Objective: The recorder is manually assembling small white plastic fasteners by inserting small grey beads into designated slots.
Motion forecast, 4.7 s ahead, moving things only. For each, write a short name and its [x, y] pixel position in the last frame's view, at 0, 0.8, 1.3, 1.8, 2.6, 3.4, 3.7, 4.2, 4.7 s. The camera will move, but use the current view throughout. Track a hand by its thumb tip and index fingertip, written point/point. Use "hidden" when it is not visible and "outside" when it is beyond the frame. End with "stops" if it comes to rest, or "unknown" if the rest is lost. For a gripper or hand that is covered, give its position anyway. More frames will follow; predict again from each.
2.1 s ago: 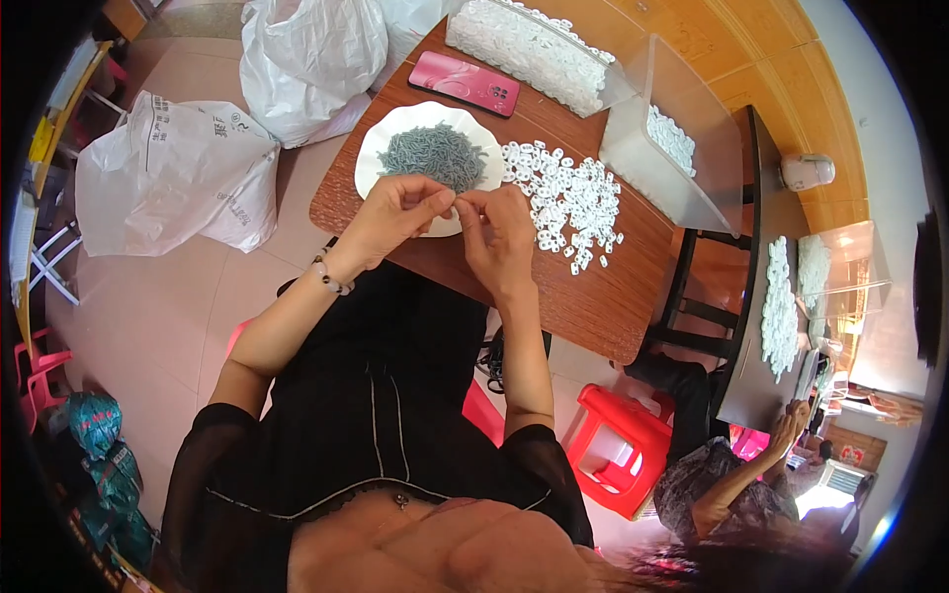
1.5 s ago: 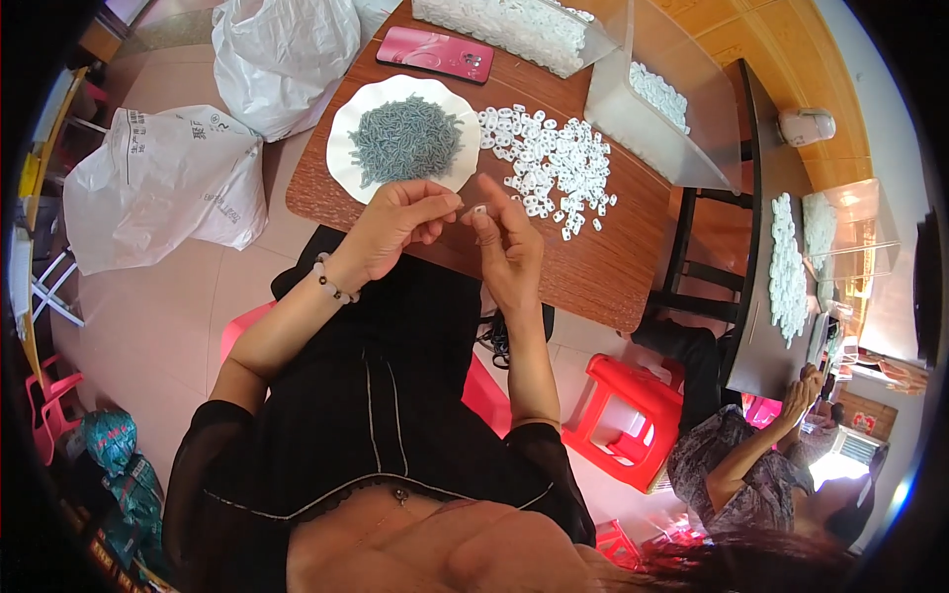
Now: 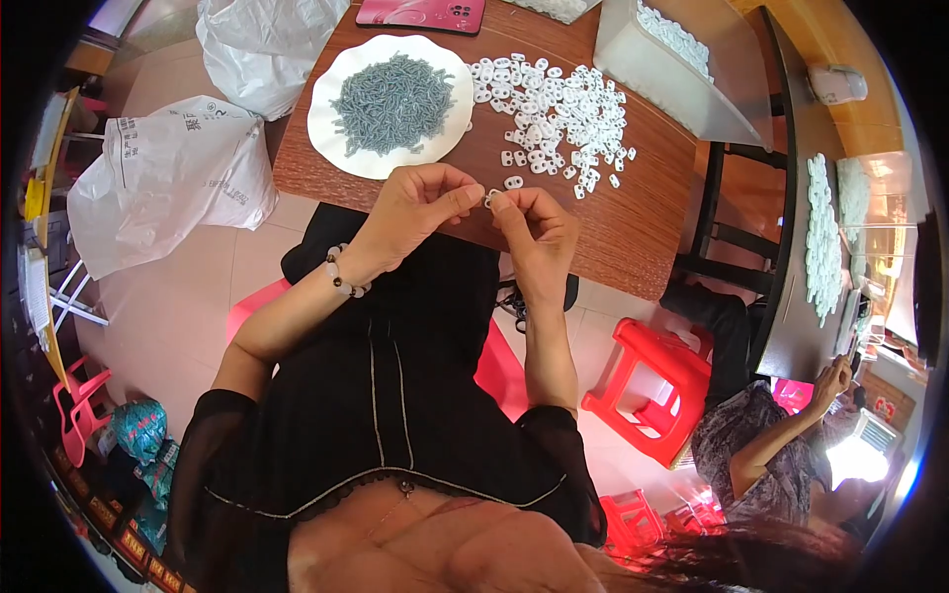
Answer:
white plastic fastener insert: [492, 197] [490, 196] [503, 198] [568, 214] [551, 203] [531, 208] [516, 214] stops
white two-hole fastener shell: [513, 182] [513, 182] [513, 182] [513, 182] [525, 200] [522, 209] [516, 204] [498, 193] [502, 198]
small grey spring: [485, 197] [484, 196] [491, 193] [561, 206] [545, 195] hidden hidden [513, 203] hidden
left hand: [477, 193]/[479, 195] [476, 193]/[481, 195] [472, 180]/[483, 184] [505, 172]/[511, 154] [521, 207]/[524, 196] [513, 203]/[516, 196] [507, 203]/[516, 196] [486, 189]/[501, 181] [490, 194]/[506, 186]
right hand: [498, 199]/[498, 206] [495, 199]/[494, 206] [511, 200]/[508, 207] [575, 217]/[568, 221] [562, 207]/[551, 211] [539, 209]/[530, 214] [524, 215]/[518, 220] stops

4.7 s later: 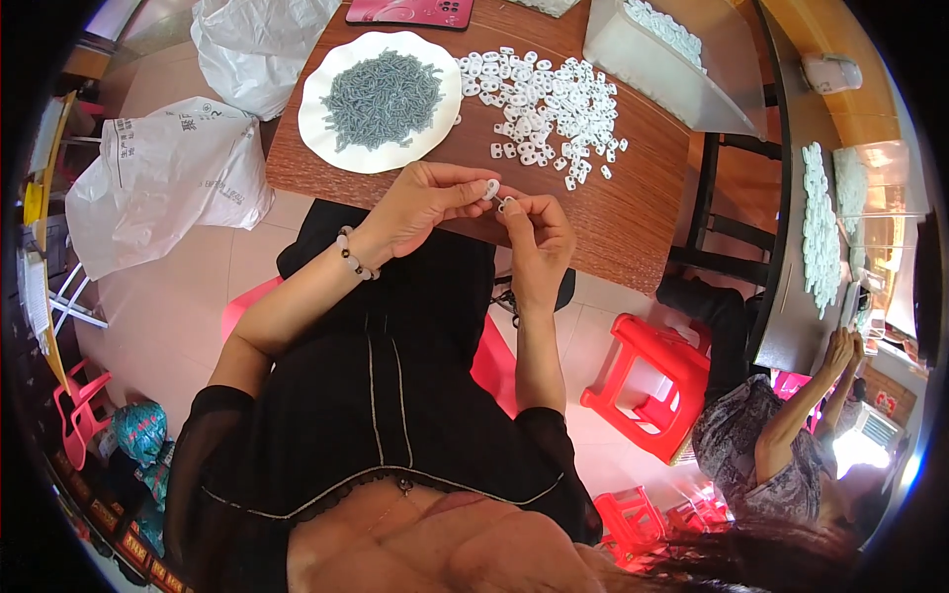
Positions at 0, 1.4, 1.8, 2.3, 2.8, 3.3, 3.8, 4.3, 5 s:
white plastic fastener insert: [506, 205] [495, 203] [494, 206] [494, 231] [496, 238] [494, 241] [497, 231] [505, 203] [564, 148]
white two-hole fastener shell: [491, 188] [490, 197] [489, 199] [489, 222] [492, 229] [491, 233] [496, 226] [503, 199] [562, 147]
left hand: [479, 186]/[495, 178] [484, 195]/[496, 190] [483, 196]/[494, 195] [485, 213]/[492, 225] [489, 223]/[493, 236] [487, 229]/[499, 232] [489, 230]/[497, 234] [490, 191]/[496, 214] [482, 183]/[496, 207]
right hand: [510, 205]/[511, 210] [497, 209]/[497, 210] [500, 212]/[500, 214] [490, 238]/[486, 190] [491, 248]/[483, 201] [494, 251]/[482, 210] [494, 241]/[479, 213] [521, 213]/[495, 173] [569, 154]/[567, 129]

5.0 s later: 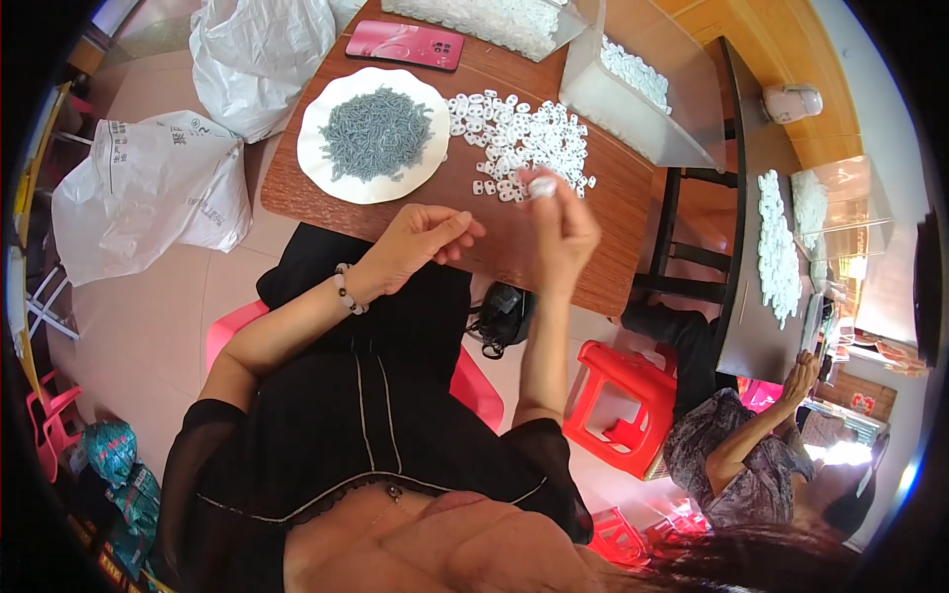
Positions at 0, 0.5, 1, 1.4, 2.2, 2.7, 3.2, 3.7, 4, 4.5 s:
small grey spring: hidden hidden hidden hidden hidden hidden [402, 142] [406, 140] [419, 150] [443, 168]
left hand: [467, 217]/[477, 239] [449, 217]/[456, 239] [454, 226]/[459, 244] [406, 174]/[413, 159] [385, 132]/[379, 131] [395, 138]/[399, 139] [398, 138]/[399, 138] [401, 143]/[402, 134] [397, 136]/[402, 117] [434, 170]/[430, 167]
right hand: [546, 192]/[545, 170] [646, 99]/[651, 94] [490, 192]/[485, 174] [501, 186]/[503, 178] [509, 189]/[513, 180] [435, 174]/[435, 168] [409, 151]/[417, 146] [414, 152]/[419, 147] [428, 151]/[433, 149] [443, 184]/[449, 178]

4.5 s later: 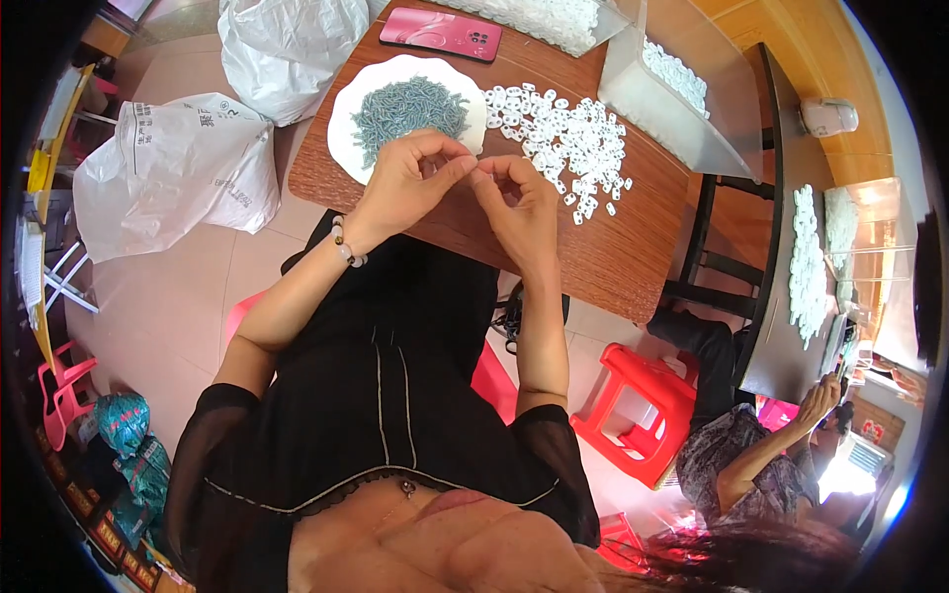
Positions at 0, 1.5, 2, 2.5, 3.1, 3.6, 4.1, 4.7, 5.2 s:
small grey spring: [477, 162] hidden hidden hidden hidden hidden hidden [498, 215] [497, 216]
left hand: [469, 164]/[464, 161] [490, 192]/[499, 194] [494, 199]/[501, 201] [492, 200]/[499, 202] [490, 199]/[499, 202] [489, 199]/[497, 201] [489, 198]/[497, 201] [493, 206]/[498, 206] [492, 206]/[499, 209]
right hand: [477, 178]/[483, 173] [512, 203]/[515, 199] [520, 213]/[519, 218] [513, 214]/[515, 222] [514, 214]/[515, 221] [515, 213]/[516, 223] [514, 214]/[516, 223] stops

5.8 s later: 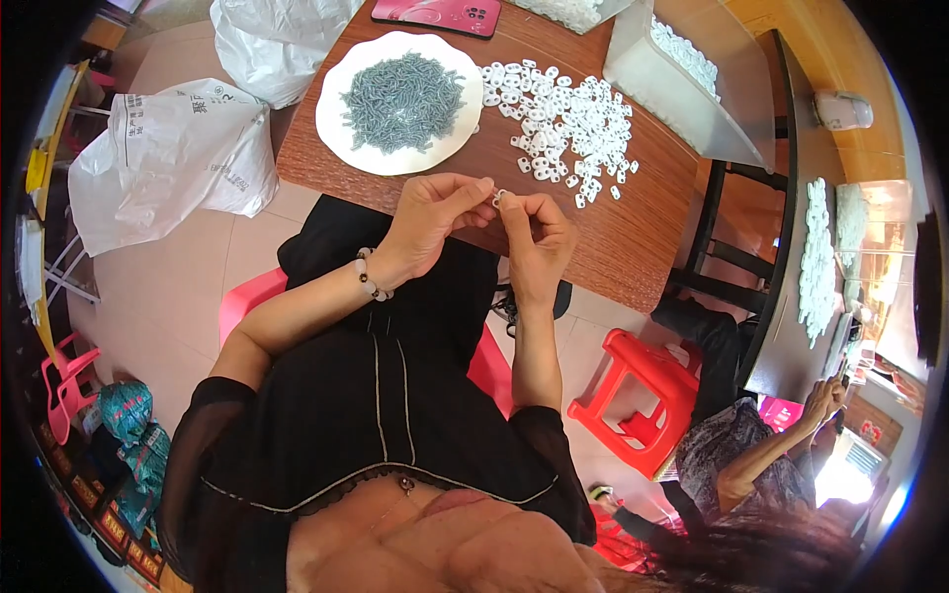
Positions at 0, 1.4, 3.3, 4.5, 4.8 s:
white plastic fastener insert: [500, 197] [587, 208] [526, 200] [504, 205] [501, 205]
left hand: [480, 182]/[492, 193] [542, 169]/[542, 164] [488, 186]/[496, 189] stops
right hand: [508, 199]/[506, 212] [596, 211]/[587, 216] [540, 200]/[529, 206] [510, 205]/[510, 213] [504, 207]/[508, 209]

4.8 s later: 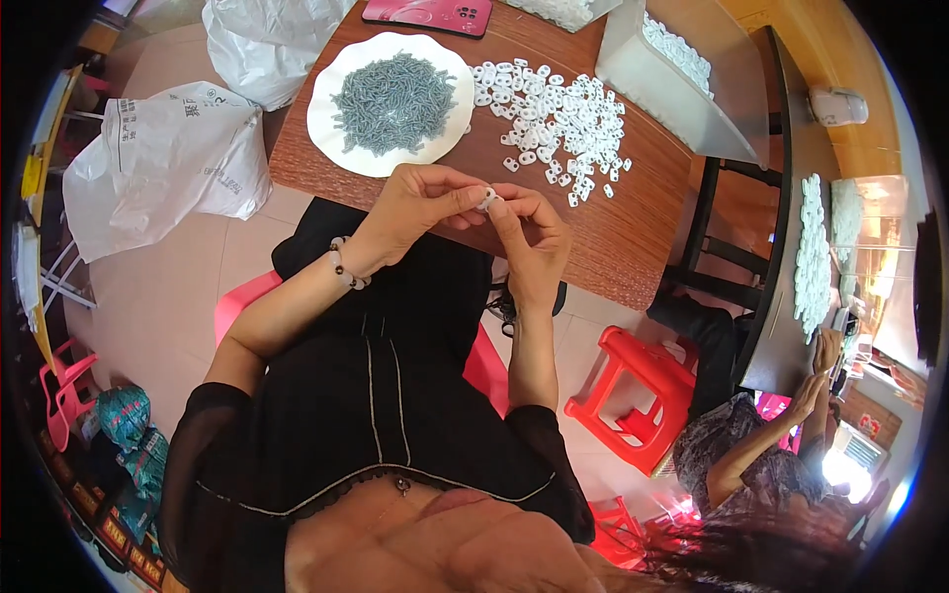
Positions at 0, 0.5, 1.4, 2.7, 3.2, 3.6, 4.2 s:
white plastic fastener insert: [494, 205] [500, 224] [502, 230] [502, 237] [508, 213] [519, 206] [551, 195]
white two-hole fastener shell: [488, 199] [496, 216] [499, 221] [503, 231] [508, 210] [519, 203] [551, 193]
left hand: [478, 192]/[487, 191] [485, 207]/[494, 207] [492, 218]/[499, 220] [491, 232]/[498, 238] [493, 209]/[498, 226] [504, 196]/[513, 211] [540, 185]/[544, 200]
right hand: [496, 207]/[500, 209] [503, 229]/[488, 183] [499, 246]/[489, 188] [501, 251]/[485, 212] [509, 232]/[488, 195] [536, 218]/[508, 176] [558, 207]/[545, 169]

